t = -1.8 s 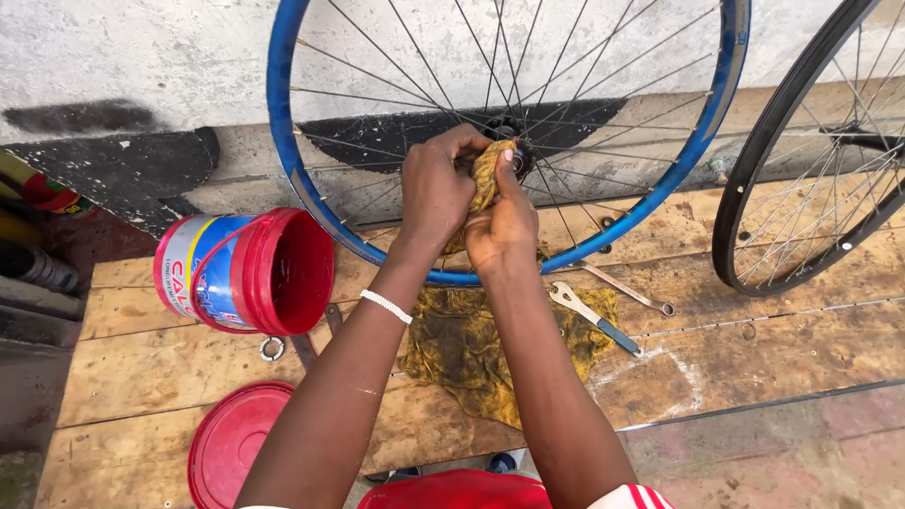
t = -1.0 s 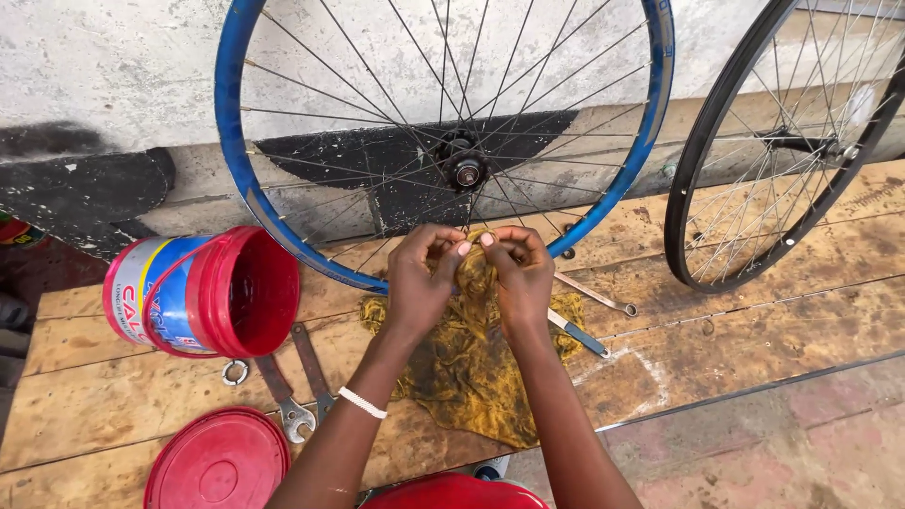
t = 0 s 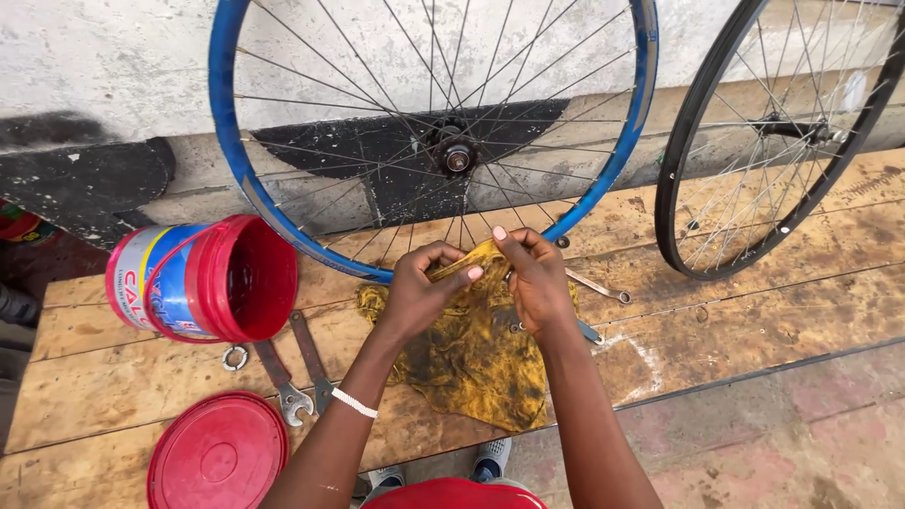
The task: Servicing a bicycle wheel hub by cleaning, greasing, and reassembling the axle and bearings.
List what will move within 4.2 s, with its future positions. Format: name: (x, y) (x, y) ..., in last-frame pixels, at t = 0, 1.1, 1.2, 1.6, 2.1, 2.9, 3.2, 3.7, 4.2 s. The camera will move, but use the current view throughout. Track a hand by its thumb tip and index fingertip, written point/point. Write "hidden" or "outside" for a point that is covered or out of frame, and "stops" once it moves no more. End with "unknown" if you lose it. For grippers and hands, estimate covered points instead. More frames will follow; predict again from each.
small dirty yellow rag: (481, 269) (460, 287) (461, 276) (456, 264) (473, 255) (461, 246) (457, 245) (449, 245) (473, 256)
left hand: (476, 262)/(471, 263) (444, 248)/(449, 249) (441, 237)/(444, 239) (452, 227)/(463, 237) (469, 231)/(461, 212) (470, 211)/(465, 205) (444, 206)/(446, 210) (444, 213)/(445, 219) (442, 208)/(434, 225)
right hand: (498, 234)/(502, 250) (463, 244)/(471, 242) (467, 241)/(471, 248) (473, 261)/(479, 239) (475, 218)/(472, 210) (484, 188)/(480, 240) (466, 224)/(464, 223) (473, 238)/(467, 234) (479, 228)/(471, 217)

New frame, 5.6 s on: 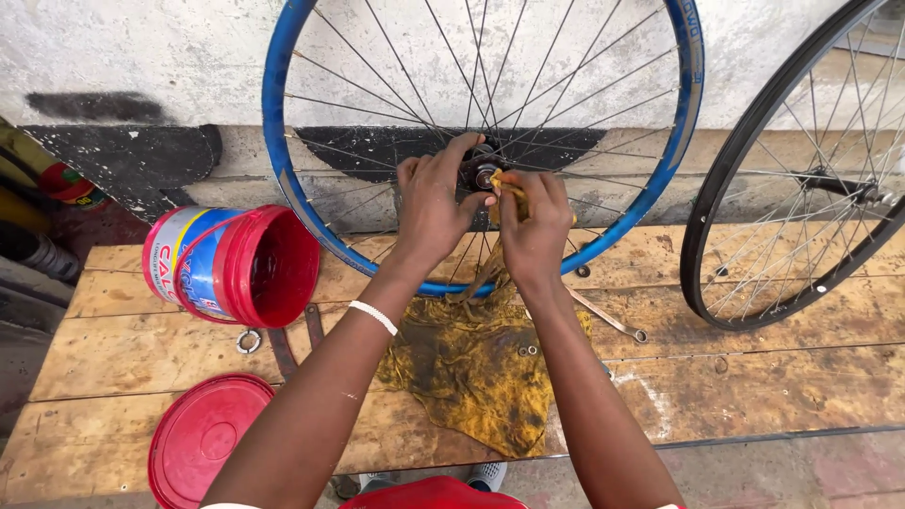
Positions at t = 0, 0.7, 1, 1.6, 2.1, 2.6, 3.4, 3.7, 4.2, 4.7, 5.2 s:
small dirty yellow rag: (499, 238) (491, 238) (493, 238) (485, 246) (490, 235) (476, 244) (476, 244) (474, 248) (479, 239) (473, 232) (476, 239)
right hand: (509, 187)/(505, 175) (506, 179)/(494, 166) (505, 179)/(491, 167) (483, 167)/(475, 171) (496, 173)/(479, 161) (490, 183)/(479, 174) (493, 175)/(480, 163) (487, 182)/(489, 169) (488, 173)/(495, 164) (501, 180)/(502, 170) (509, 186)/(491, 172)

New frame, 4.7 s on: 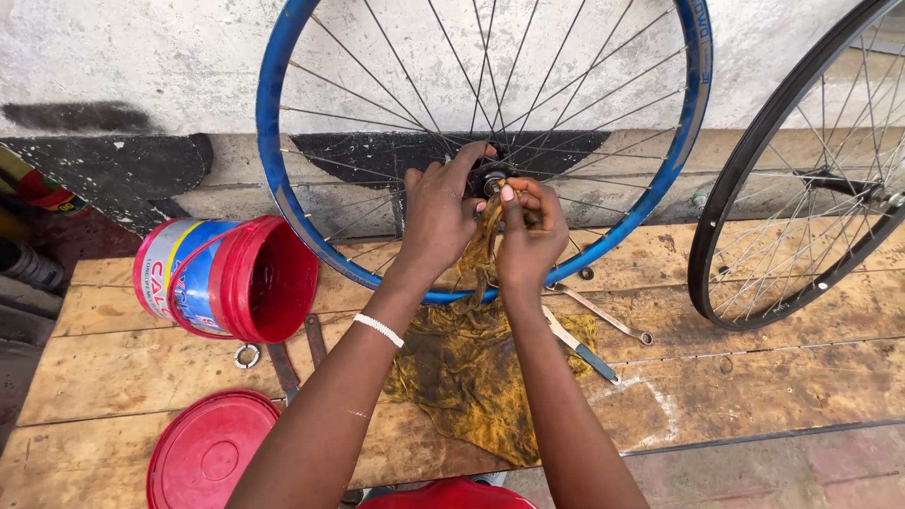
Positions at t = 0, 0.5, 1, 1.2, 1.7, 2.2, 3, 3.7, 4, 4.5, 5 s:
small dirty yellow rag: (484, 243) (488, 251) (485, 248) (477, 254) (471, 246) (469, 238) (457, 220) (461, 214) (467, 202) (489, 250) (496, 279)
left hand: (486, 200)/(491, 147) (488, 200)/(491, 148) (491, 205)/(493, 152) (488, 204)/(492, 151) (487, 203)/(487, 149) (475, 202)/(488, 152) (470, 202)/(491, 155) (468, 192)/(490, 152) (472, 209)/(492, 151) (468, 198)/(482, 135) (486, 256)/(505, 251)
right hand: (512, 188)/(514, 178) (521, 196)/(503, 181) (506, 206)/(499, 210) (502, 203)/(498, 209) (499, 203)/(500, 205) (498, 203)/(501, 199) (485, 191)/(482, 191) (496, 181)/(495, 192) (490, 179)/(488, 197) (525, 223)/(510, 225) (526, 253)/(514, 247)

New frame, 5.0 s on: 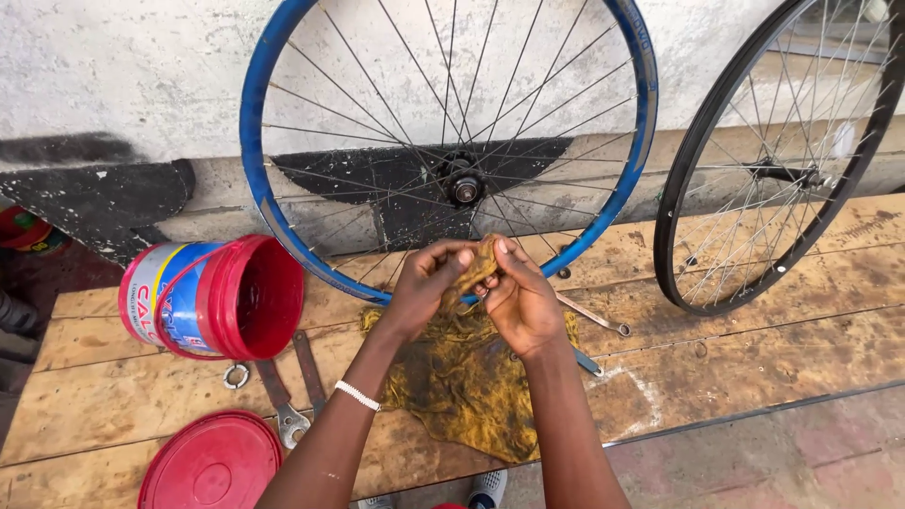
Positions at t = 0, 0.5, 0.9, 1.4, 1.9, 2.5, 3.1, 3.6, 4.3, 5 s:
small dirty yellow rag: (474, 271) (475, 301) (475, 298) (473, 299) (475, 287) (486, 263) (470, 258) (475, 253) (457, 232) (444, 219)
left hand: (463, 250)/(480, 245) (481, 273)/(476, 264) (467, 266)/(472, 273) (477, 269)/(474, 271) (471, 270)/(474, 257) (471, 210)/(443, 167) (468, 206)/(447, 175) (473, 211)/(450, 180) (448, 202)/(449, 183) (432, 208)/(449, 175)
right hand: (499, 244)/(488, 241) (480, 263)/(484, 262) (474, 271)/(479, 260) (478, 272)/(486, 280) (491, 269)/(485, 267) (510, 207)/(509, 206) (479, 187)/(476, 180) (481, 180)/(480, 175) (477, 200)/(478, 202) (461, 198)/(463, 202)

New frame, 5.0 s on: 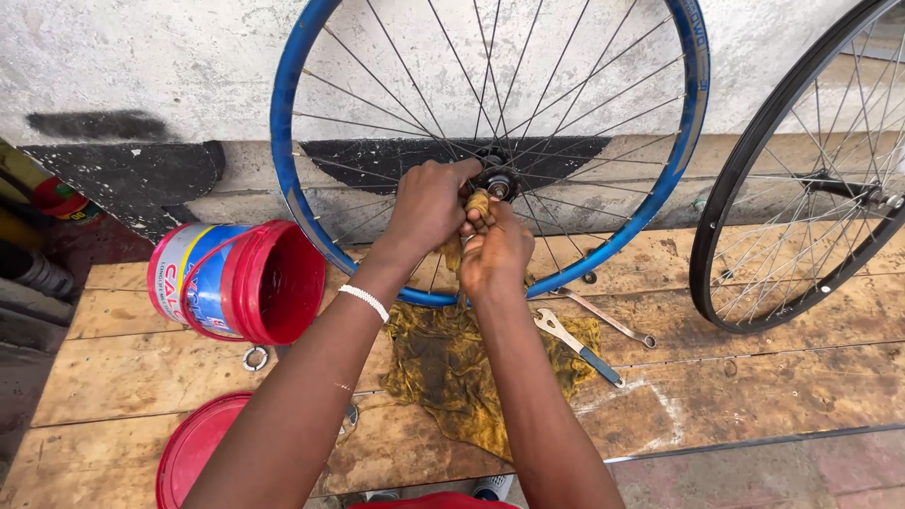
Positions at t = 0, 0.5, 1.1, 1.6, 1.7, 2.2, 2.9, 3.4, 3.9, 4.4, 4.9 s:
small dirty yellow rag: (471, 221) (476, 216) (519, 270) (521, 301) (524, 303) (512, 295) (520, 252) (504, 211) (507, 197) (503, 219) (479, 190)
left hand: (460, 208)/(480, 175) (452, 199)/(484, 175) (532, 259)/(516, 247) (500, 296)/(511, 298) (498, 289)/(512, 286) (503, 299)/(499, 266) (501, 210)/(486, 145) (476, 204)/(484, 151) (480, 204)/(488, 152) (483, 203)/(486, 152) (471, 206)/(488, 151)
right hand: (490, 199)/(493, 204) (489, 199)/(499, 219) (536, 251)/(524, 258) (515, 326)/(501, 309) (532, 308)/(532, 299) (519, 290)/(517, 283) (533, 222)/(532, 214) (495, 193)/(503, 188) (520, 201)/(508, 189) (515, 235)/(500, 218) (481, 227)/(485, 185)

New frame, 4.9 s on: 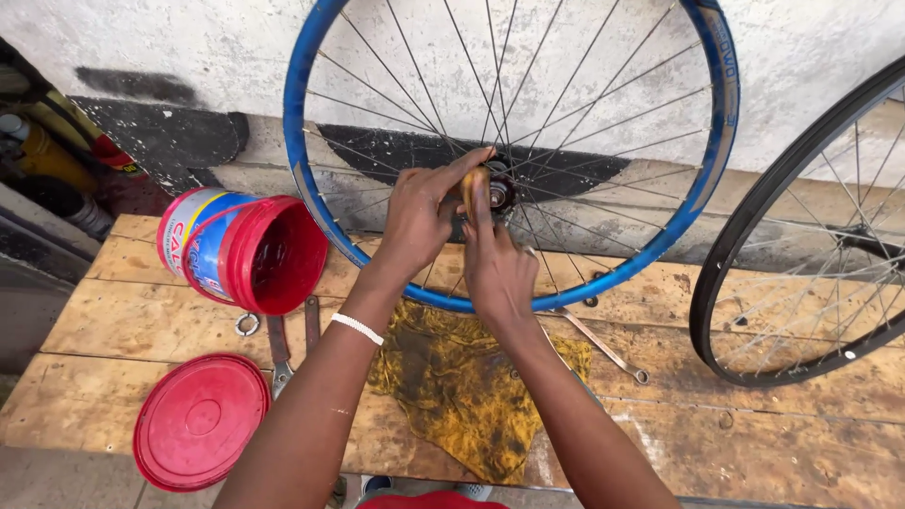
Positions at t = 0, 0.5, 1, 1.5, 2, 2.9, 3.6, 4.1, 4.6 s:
small dirty yellow rag: (475, 191) (472, 204) (468, 204) (475, 218) (507, 273) (496, 305) stops
small shiny metal ring: (525, 373) (525, 373) (525, 373) (525, 373) (525, 373) hidden (530, 354) (502, 205) (500, 205)
small thin metal washer: (515, 373) (515, 373) (515, 373) (515, 373) (515, 373) hidden hidden hidden (494, 205)
left hand: (462, 205)/(483, 151) (456, 203)/(486, 155) (458, 199)/(486, 153) (458, 202)/(486, 153) (466, 206)/(490, 155) (518, 380)/(518, 375) (509, 367)/(508, 361) (470, 213)/(476, 214) (487, 203)/(489, 200)
right hand: (469, 227)/(476, 186) (451, 248)/(478, 200) (441, 257)/(474, 199) (492, 251)/(483, 206) (529, 262)/(522, 225) (528, 385)/(525, 374) (532, 359)/(531, 348) (509, 210)/(508, 197) (507, 211)/(506, 199)

